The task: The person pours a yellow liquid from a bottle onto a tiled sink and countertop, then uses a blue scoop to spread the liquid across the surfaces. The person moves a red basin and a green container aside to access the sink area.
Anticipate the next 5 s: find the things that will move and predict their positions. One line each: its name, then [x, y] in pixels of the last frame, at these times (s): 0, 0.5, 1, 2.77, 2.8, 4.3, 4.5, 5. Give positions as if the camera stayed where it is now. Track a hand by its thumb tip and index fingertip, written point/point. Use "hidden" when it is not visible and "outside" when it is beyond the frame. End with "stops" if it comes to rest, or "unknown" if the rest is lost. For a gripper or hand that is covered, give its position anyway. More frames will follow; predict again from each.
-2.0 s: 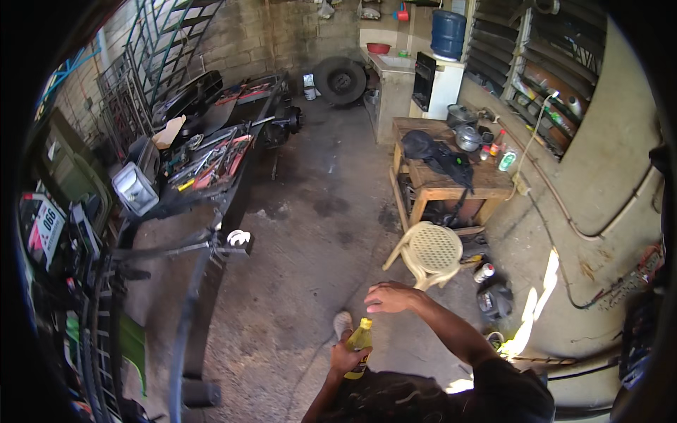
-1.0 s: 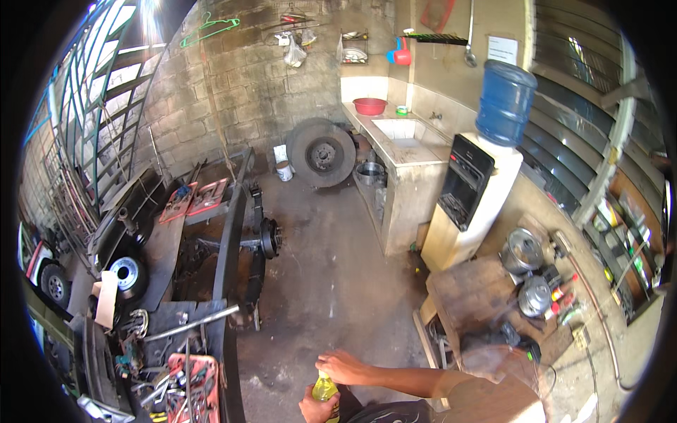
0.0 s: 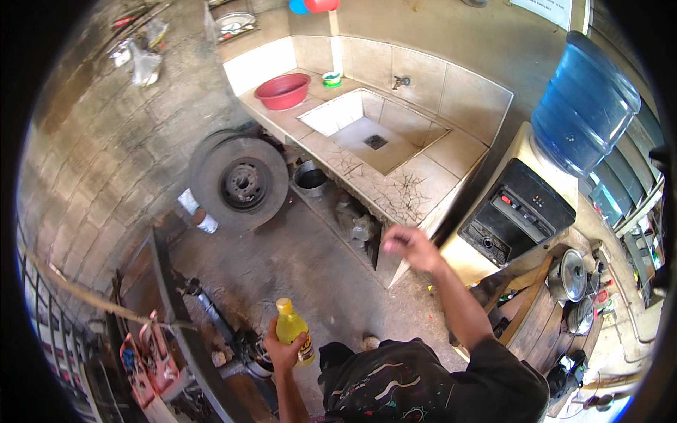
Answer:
bottle of yellow liquid: [293, 332] [277, 240] [278, 153] [283, 113] [285, 113] [296, 103] [293, 109] [294, 113]
white bottle cap: [284, 305] [285, 220] [288, 142] [294, 115] [297, 114] [307, 101] [303, 107] [305, 111]
small yellow seal scrap: hidden hidden hidden [350, 125] [350, 125] [334, 121] stops
left hand: [303, 333]/[288, 319] [286, 243]/[279, 231] [286, 164]/[283, 155] [276, 113]/[292, 119] [278, 112]/[293, 118] [294, 113]/[301, 100] [290, 118]/[297, 105] [291, 119]/[297, 106]
right hand: [384, 249]/[385, 246] [317, 179]/[315, 175] [288, 139]/[287, 133] [317, 100]/[320, 99] [321, 97]/[324, 96] [304, 97]/[307, 99] [302, 105]/[305, 107] [302, 101]/[304, 101]

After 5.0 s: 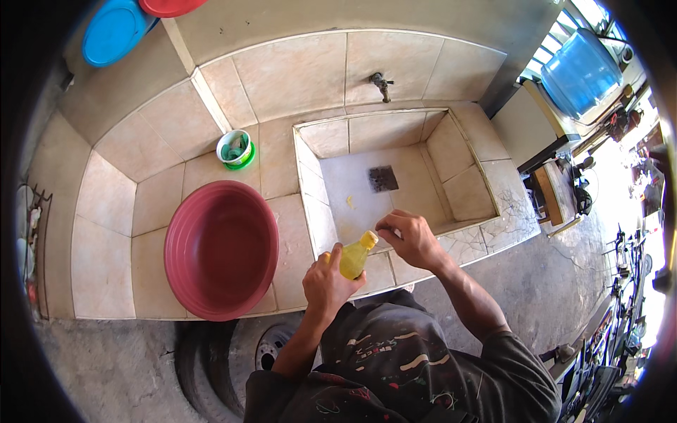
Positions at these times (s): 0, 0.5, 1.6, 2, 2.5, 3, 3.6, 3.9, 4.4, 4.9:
bottle of yellow liquid: [353, 259] [358, 279] [354, 282] [363, 256] [348, 251] [331, 304] [330, 320] [330, 355] [391, 365] [404, 357]
white bottle cap: [369, 239] [384, 267] [373, 267] [377, 225] [363, 222] [344, 283] [343, 305] [326, 346] [372, 365] [388, 352]
curled yellow seal strip: hidden hidden [386, 276] [366, 286] [336, 300] [428, 183] [417, 176] [417, 176] [357, 197] hidden
left hand: [360, 272]/[340, 246] [364, 299]/[358, 262] [370, 300]/[361, 266] [384, 269]/[365, 233] [368, 261]/[345, 233] [345, 318]/[333, 286] [346, 334]/[330, 302] [351, 359]/[321, 339] [410, 364]/[370, 359] [421, 354]/[387, 350]
right hand: [382, 234]/[380, 230] [393, 261]/[387, 261] [400, 280]/[394, 281] [392, 280]/[393, 272] [368, 308]/[350, 296] [435, 194]/[434, 184] [439, 193]/[438, 191] [425, 189]/[422, 180] [363, 198]/[357, 198] [358, 205]/[359, 207]

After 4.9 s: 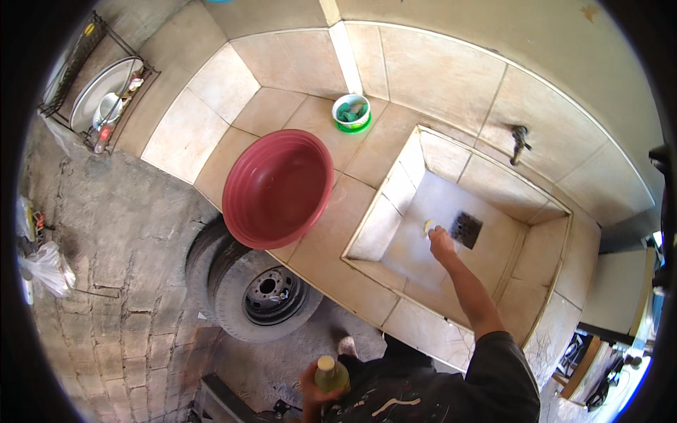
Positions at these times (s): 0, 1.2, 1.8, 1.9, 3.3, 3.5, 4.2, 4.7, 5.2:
bottle of yellow liquid: [331, 376] [249, 312] hidden hidden [403, 364] [379, 338] [388, 386] outside outside
red plastic basin: [277, 189] [277, 189] [277, 189] [277, 189] [278, 189] [277, 189] [342, 195] [369, 194] [324, 151]
white bottle cap: [326, 363] [255, 303] hidden hidden [437, 375] [415, 352] [408, 412] outside outside
left hand: [342, 388]/[328, 360] [259, 324]/[251, 299] [300, 310]/[309, 286] [307, 313]/[316, 291] [258, 231]/[267, 233] [258, 232]/[265, 224] [268, 207]/[264, 183] [278, 206]/[281, 182] [233, 197]/[220, 162]
right hand: [430, 234]/[431, 236] [436, 227]/[443, 227] [474, 410]/[474, 412] [456, 422]/outside [380, 361]/[427, 356] [354, 335]/[406, 331] [366, 376]/[413, 386] [408, 419]/outside outside

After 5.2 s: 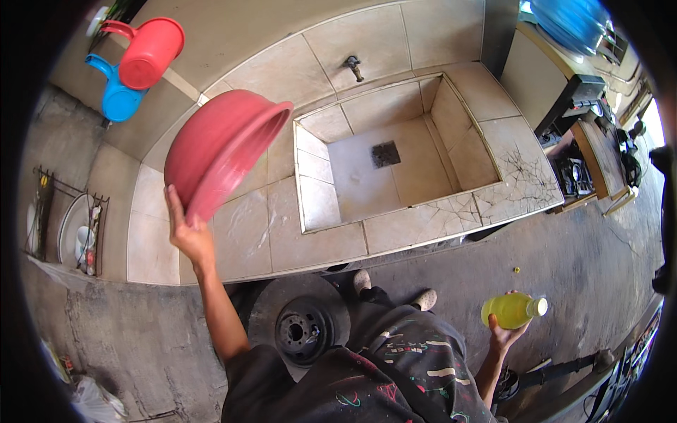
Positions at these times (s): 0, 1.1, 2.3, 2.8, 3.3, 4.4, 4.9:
bottle of yellow liquid: [511, 311] [452, 274] [367, 222] [364, 221] [302, 221] [291, 245] [286, 237]
red plastic basin: [224, 153] [223, 285] [91, 151] [77, 137] [81, 131] [81, 132] [86, 155]
white bottle cap: [541, 307] [481, 253] [392, 200] [391, 200] [320, 197] [306, 236] [301, 225]
left hand: [190, 216]/[170, 188] [217, 332]/[218, 326] [105, 166]/[88, 180] [88, 152]/[72, 161] [83, 153]/[74, 166] [92, 154]/[89, 165] [104, 172]/[98, 188]
right hand: [490, 318]/[527, 295] [433, 292]/[463, 251] [346, 239]/[380, 201] [341, 233]/[385, 203] [283, 236]/[319, 204] [271, 255]/[304, 231] [269, 249]/[298, 224]

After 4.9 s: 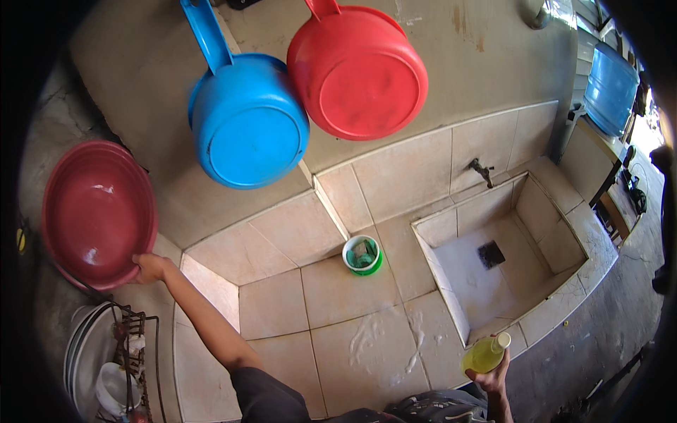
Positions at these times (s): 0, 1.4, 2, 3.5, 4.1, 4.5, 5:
bottle of yellow liquid: [484, 355] [528, 331] [533, 352] [535, 370] [526, 372] [526, 381] [569, 375]
red plastic basin: [99, 216] [132, 237] stops
blue plastic scoop: [249, 124] [192, 154] [352, 364] [365, 368] [365, 368] [365, 368] hidden
green and white tub with sponges: [362, 255] [362, 255] [362, 255] [355, 255] [353, 272] [454, 284] [574, 282]
white bottle cap: [504, 339] [551, 307] [556, 328] [564, 356] [548, 360] [546, 373] [580, 368]
left hand: [131, 255]/[117, 277] [185, 45]/[177, 51] [298, 376]/[289, 368] [345, 273]/[346, 278] [339, 278]/[341, 274] [430, 282]/[435, 274] [551, 279]/[557, 270]
right hand: [467, 373]/[490, 340] [517, 349]/[528, 313] [522, 370]/[535, 330] [521, 386]/[544, 350] [509, 390]/[532, 353] [508, 396]/[533, 364] [555, 384]/[577, 362]

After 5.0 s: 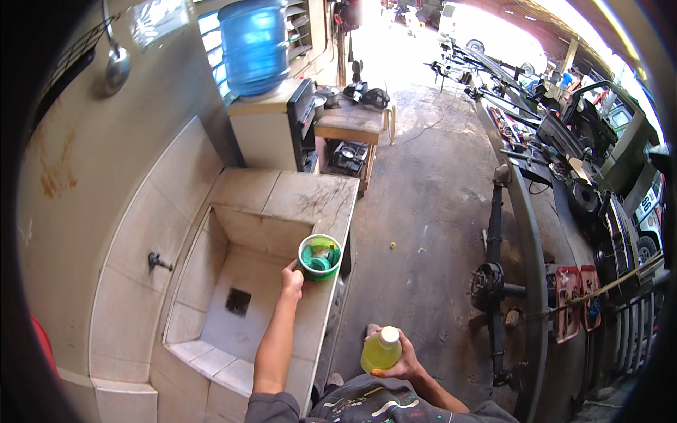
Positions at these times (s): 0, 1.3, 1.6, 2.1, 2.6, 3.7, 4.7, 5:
bottle of yellow liquid: [381, 351] [335, 330] [301, 362] outside outside [306, 374] [269, 365] [236, 378]
green and white tub with sponges: [319, 257] [331, 207] stops
white bottle cap: [389, 334] [313, 301] [274, 328] outside hidden [271, 389] hidden hidden
left hand: [299, 272]/[301, 257] outside outside outside outside [261, 386]/[264, 395] outside outside
right hand: [371, 373]/[378, 332] [346, 348]/[322, 317] [308, 378]/[288, 348] outside outside [326, 386]/[284, 371] [284, 382]/[251, 355] [254, 395]/[222, 368]

